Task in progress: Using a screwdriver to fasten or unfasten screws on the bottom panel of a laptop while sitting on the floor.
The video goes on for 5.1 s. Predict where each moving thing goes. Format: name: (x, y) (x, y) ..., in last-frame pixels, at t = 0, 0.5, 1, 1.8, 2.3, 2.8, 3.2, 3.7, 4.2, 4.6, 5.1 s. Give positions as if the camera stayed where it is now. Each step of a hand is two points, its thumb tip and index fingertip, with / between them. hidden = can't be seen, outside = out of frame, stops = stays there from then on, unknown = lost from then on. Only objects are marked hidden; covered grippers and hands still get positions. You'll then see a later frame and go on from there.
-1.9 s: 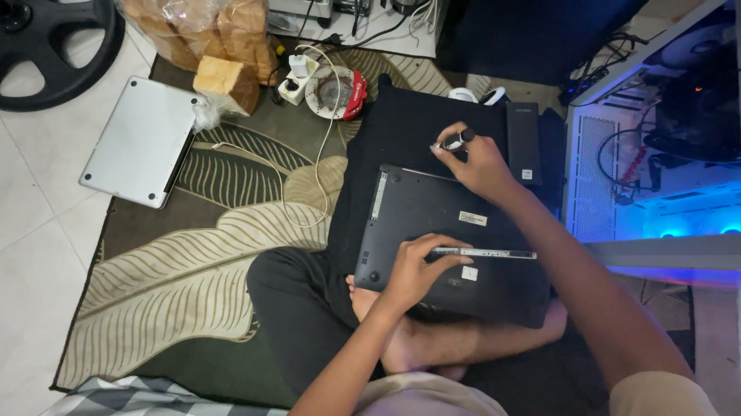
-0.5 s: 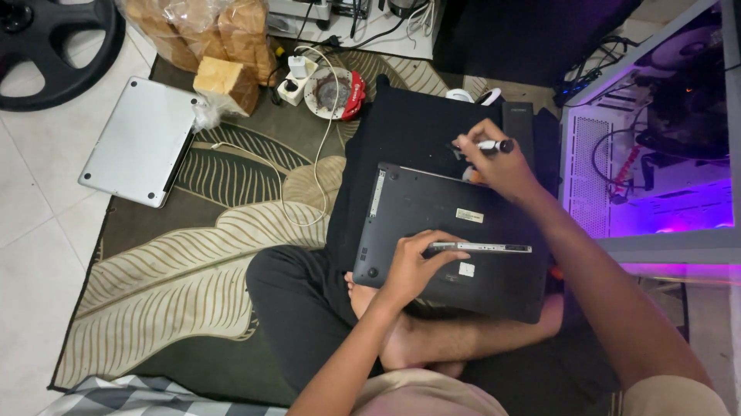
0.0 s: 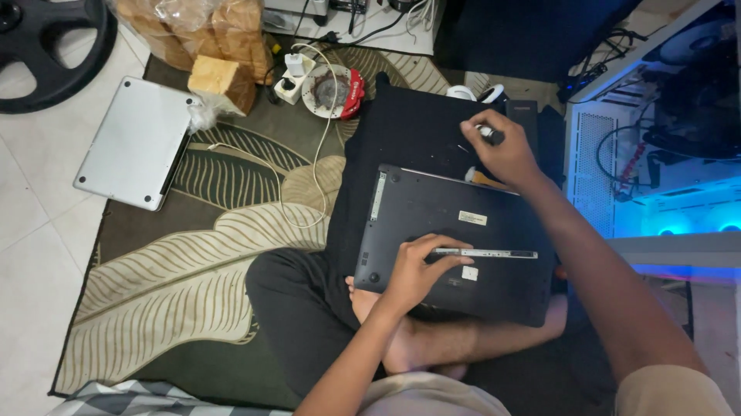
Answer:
black and white screwdriver: (489, 134) (488, 150) hidden hidden hidden hidden (627, 295) (576, 256) (572, 156) (545, 106) (544, 114)
silver optical drive: (484, 253) (481, 252) (474, 238) (472, 239) (471, 240) (471, 238) (467, 240) (462, 232) stops
small black lap table: (428, 154) (428, 154) (428, 154) (428, 154) (428, 154) (428, 154) (428, 154) (428, 154) (428, 154) (438, 170) (438, 169)
left hand: (470, 257)/(473, 246) (470, 259)/(471, 249) (468, 252)/(459, 246) (472, 251)/(465, 245) (469, 250)/(464, 245) (469, 253)/(461, 246) (474, 246)/(447, 249) (464, 236)/(436, 206) (432, 137)/(418, 123) (401, 86)/(390, 84) (402, 83)/(389, 87)
right hand: (462, 125)/(468, 128) (466, 149)/(474, 148) (592, 278)/(597, 273) (609, 299)/(617, 298) (630, 308)/(634, 309) outside/(683, 415) (601, 260)/(592, 252) (567, 239)/(568, 227) (563, 153)/(572, 120) (537, 109)/(540, 95) (538, 108)/(540, 118)

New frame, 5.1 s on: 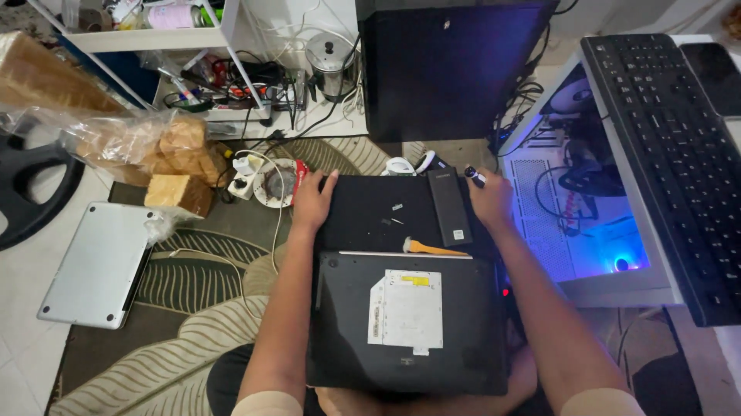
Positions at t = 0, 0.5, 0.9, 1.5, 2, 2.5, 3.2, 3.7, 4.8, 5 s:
black and white screwdriver: (475, 176) (474, 178) (473, 180) (513, 322) (502, 362) (497, 365) (542, 377) (498, 332) (496, 339) (498, 339)
silver optical drive: (406, 310) (406, 310) (406, 310) (406, 310) (406, 310) (406, 310) (403, 310) (405, 310) (372, 303) (389, 321)
left hand: (337, 172)/(329, 175) (335, 176)/(328, 181) (335, 175)/(329, 181) (315, 184)/(312, 180) (337, 319)/(327, 289) (338, 326)/(334, 297) (406, 335)/(384, 294) (413, 357)/(384, 295) (358, 327)/(360, 321) (384, 359)/(380, 351)
right hand: (467, 172)/(473, 179) (471, 174)/(472, 183) (471, 182)/(471, 180) (497, 301)/(493, 280) (491, 338)/(488, 318) (488, 339)/(483, 324) (517, 342)/(520, 339) (500, 330)/(487, 322) (497, 341)/(484, 332) (501, 337)/(490, 328)

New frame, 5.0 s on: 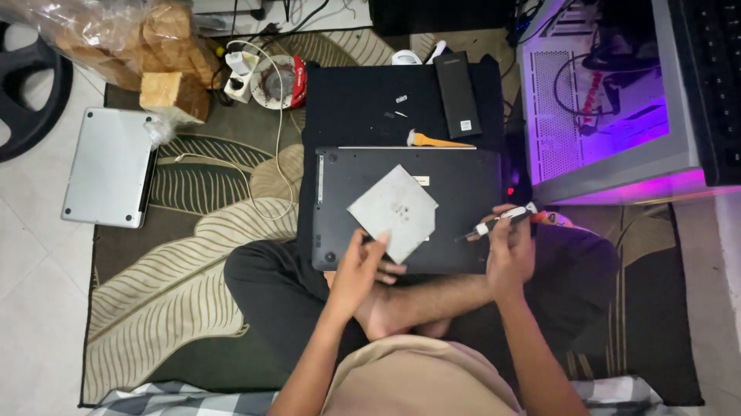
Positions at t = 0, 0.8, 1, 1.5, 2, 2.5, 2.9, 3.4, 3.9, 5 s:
black and white screwdriver: (500, 221) (499, 175) (494, 177) (486, 178) (467, 189) (465, 196) (471, 190) stops
silver optical drive: (394, 213) (413, 219) stops
left hand: (388, 240)/(385, 236) (434, 240)/(427, 192) (434, 235)/(426, 194) stops
right hand: (504, 217)/(493, 212) (485, 179)/(537, 154) (480, 185)/(533, 159) (476, 185)/(530, 159) (450, 192)/(474, 175) (453, 199)/(481, 179) (451, 198)/(489, 174) (449, 202)/(489, 177) (453, 200)/(486, 179) (454, 200)/(493, 177)

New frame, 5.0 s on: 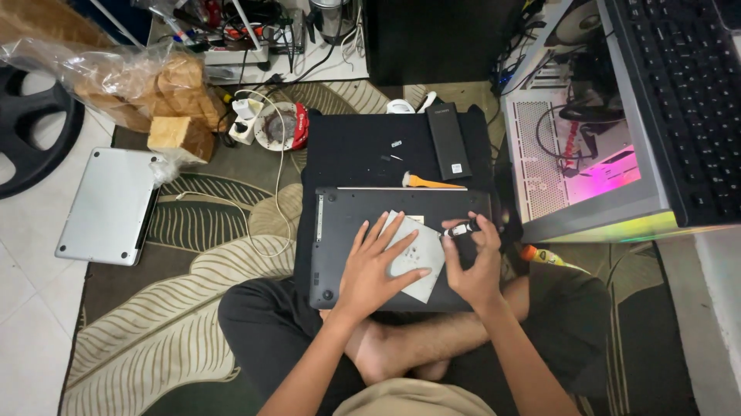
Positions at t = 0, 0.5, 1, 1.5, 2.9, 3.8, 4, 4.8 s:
black and white screwdriver: (461, 229) (465, 227) (472, 222) (492, 211) (512, 132) (704, 330) (721, 355) (697, 355)
black laptop battery: (448, 141) (448, 141) (448, 141) (448, 141) (463, 131) (668, 317) (681, 341) (631, 344)
left hand: (429, 271)/(417, 232) (429, 270)/(417, 232) (430, 270)/(418, 232) (452, 246)/(443, 227) (410, 235)/(405, 236) (418, 252)/(410, 262) (417, 250)/(409, 260) (407, 238)/(402, 248)
right hand: (446, 237)/(482, 216) (449, 236)/(488, 213) (458, 230)/(500, 204) (483, 216)/(528, 193) (458, 147)/(484, 142) (657, 366)/(656, 340) (654, 347)/(676, 341) (646, 341)/(662, 335)

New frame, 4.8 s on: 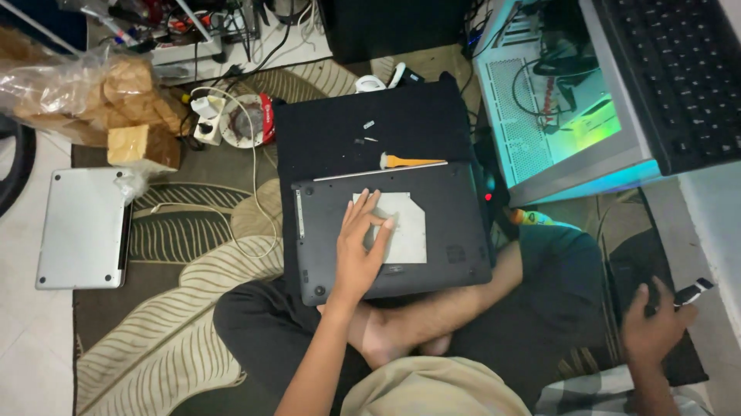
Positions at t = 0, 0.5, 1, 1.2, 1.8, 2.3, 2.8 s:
black and white screwdriver: (689, 295) (494, 184) (391, 123) (384, 120) (361, 112) (374, 125) (452, 190)
small orange brush: (410, 162) (410, 162) (395, 160) (392, 161) (358, 147) (334, 160) (334, 160)
left hand: (390, 224)/(387, 234) (389, 221)/(386, 225) (390, 220)/(386, 225) (391, 220)/(387, 225) (390, 220)/(387, 224) (382, 218)/(386, 216) (402, 148)/(403, 145)
right hand: (639, 288)/(654, 280) (467, 200)/(462, 185) (394, 163)/(393, 155) (388, 165)/(384, 153) (356, 150)/(352, 141) (358, 155)/(347, 144) (430, 207)/(421, 197)

